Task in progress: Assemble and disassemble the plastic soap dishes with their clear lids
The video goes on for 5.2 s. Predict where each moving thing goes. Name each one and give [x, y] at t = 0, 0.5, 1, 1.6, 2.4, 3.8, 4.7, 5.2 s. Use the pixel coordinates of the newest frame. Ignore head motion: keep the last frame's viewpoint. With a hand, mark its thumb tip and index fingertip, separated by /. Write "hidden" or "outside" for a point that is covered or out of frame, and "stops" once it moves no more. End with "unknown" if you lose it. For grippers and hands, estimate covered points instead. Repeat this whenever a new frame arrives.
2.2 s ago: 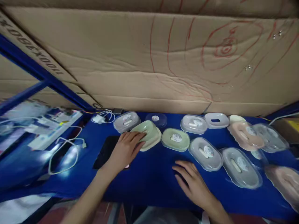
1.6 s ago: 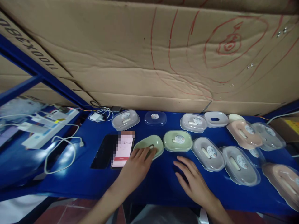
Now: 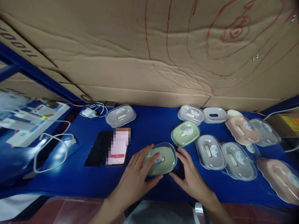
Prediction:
green soap dish tray: [161, 161] [161, 162] [160, 162] [154, 127] [145, 114] stops
clear soap dish lid: [161, 157] [161, 159] [159, 160] [154, 125] [145, 112] stops
green soap dish tray: [185, 134] [185, 134] [185, 134] [185, 134] [165, 127] [163, 125] stops
clear soap dish lid: [186, 132] [186, 132] [186, 132] [186, 132] [165, 125] [163, 124] stops
grey soap dish tray: [215, 115] [215, 115] [215, 115] [215, 115] [215, 115] [179, 149] [177, 145] [177, 146]
pink soap dish tray: [242, 131] [242, 131] [242, 131] [242, 131] [242, 131] [221, 127] [211, 126] [210, 127]
clear soap dish lid: [244, 128] [244, 128] [244, 128] [244, 128] [244, 128] [223, 126] [212, 124] [211, 125]
left hand: [157, 171]/[159, 155] [159, 173]/[162, 158] [160, 175]/[159, 155] [153, 137]/[153, 123] [160, 137]/[161, 133] [171, 159]/[176, 153] [169, 157]/[174, 150] [170, 157]/[175, 150]
right hand: [173, 172]/[175, 153] [174, 171]/[167, 157] [173, 171]/[168, 156] [173, 171]/[168, 155] [212, 127]/[209, 119] [221, 131]/[223, 119] [211, 126]/[212, 119] [210, 134]/[212, 122]

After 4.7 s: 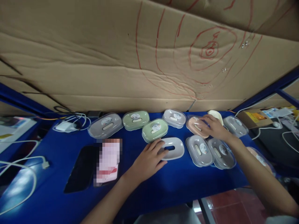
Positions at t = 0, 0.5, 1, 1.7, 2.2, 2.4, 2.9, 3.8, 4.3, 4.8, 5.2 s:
right hand: [198, 126]/[198, 120] [198, 133]/[198, 122] [200, 134]/[198, 120] [198, 131]/[199, 118] [201, 129]/[197, 118] [201, 130]/[197, 118] [200, 129]/[197, 118] [196, 126]/[200, 113] [196, 128]/[200, 114] stops

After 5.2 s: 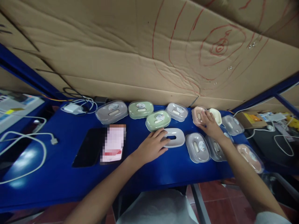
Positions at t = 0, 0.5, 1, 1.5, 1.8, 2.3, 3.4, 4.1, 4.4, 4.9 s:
grey soap dish tray: [172, 138] [173, 137] [173, 137] [172, 137] [173, 137] [172, 137] [159, 149] [164, 155] [163, 151] [163, 151]
cream soap dish base: [215, 116] [215, 116] [215, 116] [215, 116] [215, 116] hidden [168, 163] hidden hidden hidden
clear soap dish lid: [228, 136] [228, 136] [228, 136] [228, 136] [228, 136] [228, 136] [228, 136] [228, 136] [226, 132] [224, 125]
left hand: [167, 148]/[170, 142] [166, 148]/[170, 142] [167, 148]/[170, 142] [166, 148]/[170, 141] [166, 148]/[170, 142] [166, 148]/[170, 142] [149, 167]/[156, 157] [156, 169]/[159, 162] [156, 163]/[159, 158] [155, 163]/[158, 156]

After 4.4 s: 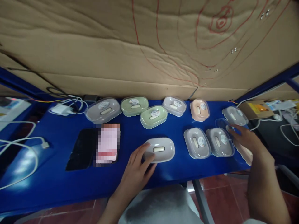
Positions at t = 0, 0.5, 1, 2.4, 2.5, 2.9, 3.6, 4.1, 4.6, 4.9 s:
green soap dish tray: [154, 117] [154, 117] [154, 117] [154, 117] [154, 117] [154, 117] [154, 117] [152, 120] [149, 120] [152, 136]
clear soap dish lid: [154, 115] [154, 115] [154, 115] [154, 115] [154, 115] [154, 115] [149, 116] [148, 113] [145, 106] [145, 106]
grey soap dish tray: [159, 150] [158, 150] [160, 155] [218, 116] [217, 116] stops
clear soap dish lid: [225, 122] [226, 117] [160, 153] [219, 115] [217, 114] stops
grey soap dish tray: [197, 143] [197, 143] [197, 143] [197, 143] [197, 143] [194, 143] [170, 132] [170, 130] [171, 128] [178, 131]
clear soap dish lid: [199, 141] [199, 141] [199, 141] [199, 141] [199, 141] [195, 139] [173, 120] [179, 118] [179, 118] hidden
left hand: [152, 162]/[155, 157] [151, 162]/[154, 156] [150, 166]/[149, 148] [150, 163]/[153, 153] [150, 163]/[153, 154] [152, 159]/[156, 149] [144, 126]/[145, 119] [151, 132]/[154, 128] [142, 128]/[149, 125] [131, 117]/[140, 112]

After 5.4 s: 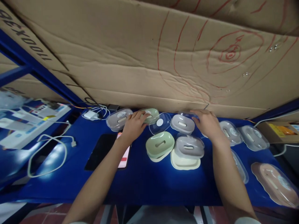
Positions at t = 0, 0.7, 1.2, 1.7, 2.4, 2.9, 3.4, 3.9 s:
green soap dish tray: [150, 116] [149, 119] [151, 118] [153, 124] stops
grey soap dish tray: [119, 119] [119, 119] [119, 119] [119, 119] [130, 118] [138, 114] [137, 112] [137, 112]
clear soap dish lid: [188, 116] [193, 118] [193, 118] [193, 118] [193, 118] [193, 118] [193, 118] hidden
pink soap dish tray: [208, 126] [208, 126] [208, 126] [208, 126] [208, 126] [208, 126] [206, 125] [198, 120]
clear soap dish lid: [209, 124] [209, 124] [209, 124] [209, 124] [209, 124] [209, 124] [208, 122] [203, 121]
left hand: [145, 124]/[150, 115] [151, 129]/[153, 123] [150, 127]/[155, 122] [126, 123]/[126, 113] [136, 125]/[136, 121] [137, 121]/[141, 116] [164, 146]/[167, 143] [168, 161]/[171, 147]
right hand: [191, 118]/[187, 113] [178, 125]/[176, 121] [179, 122]/[176, 120] [178, 126]/[174, 121] [178, 126]/[175, 120] [199, 117]/[197, 111] [204, 126]/[207, 118] [202, 124]/[205, 118]

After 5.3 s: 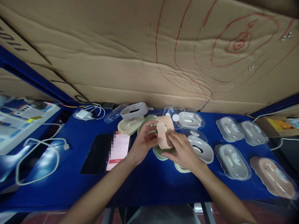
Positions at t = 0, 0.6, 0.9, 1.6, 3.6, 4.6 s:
pink soap dish tray: [165, 131] [181, 115] stops
grey soap dish tray: [233, 162] [233, 162] [230, 160] [178, 150] [177, 123] [177, 123]
clear soap dish lid: [235, 159] [235, 159] [232, 158] [181, 145] hidden hidden
pink soap dish tray: [274, 177] [274, 177] [274, 177] [274, 177] [239, 165] [151, 128]
clear soap dish lid: [277, 175] [277, 175] [277, 175] [277, 175] [244, 164] [163, 108]
left hand: [162, 140]/[157, 123] [155, 135]/[159, 125] [168, 150]/[176, 145] [171, 156]/[166, 126] [173, 162]/[181, 152] [156, 135]/[143, 117]
right hand: [164, 151]/[164, 136] [199, 137]/[200, 124] [226, 166]/[234, 154] [183, 161]/[188, 147] [234, 168]/[246, 163] [164, 133]/[159, 121]

